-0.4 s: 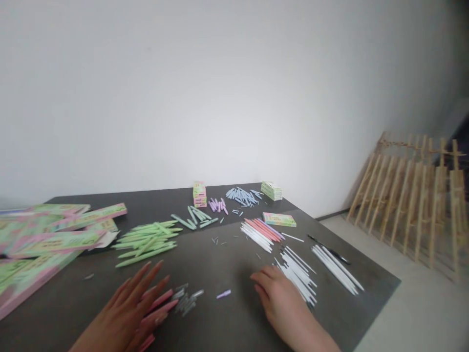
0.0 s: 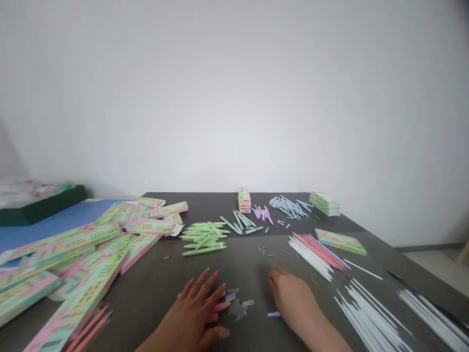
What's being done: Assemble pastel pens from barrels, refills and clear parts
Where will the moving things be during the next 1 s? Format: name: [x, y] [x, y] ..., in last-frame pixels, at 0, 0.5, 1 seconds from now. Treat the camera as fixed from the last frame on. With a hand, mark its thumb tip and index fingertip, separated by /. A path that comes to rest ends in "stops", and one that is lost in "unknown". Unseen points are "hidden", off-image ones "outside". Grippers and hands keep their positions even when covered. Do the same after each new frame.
bunch of pink pens: [88, 330] [88, 330] outside
left hand: [226, 332]/[230, 287] [226, 326]/[230, 292] outside/[68, 337]
right hand: [278, 279]/[271, 286] [278, 302]/[270, 309] [283, 297]/[264, 281]

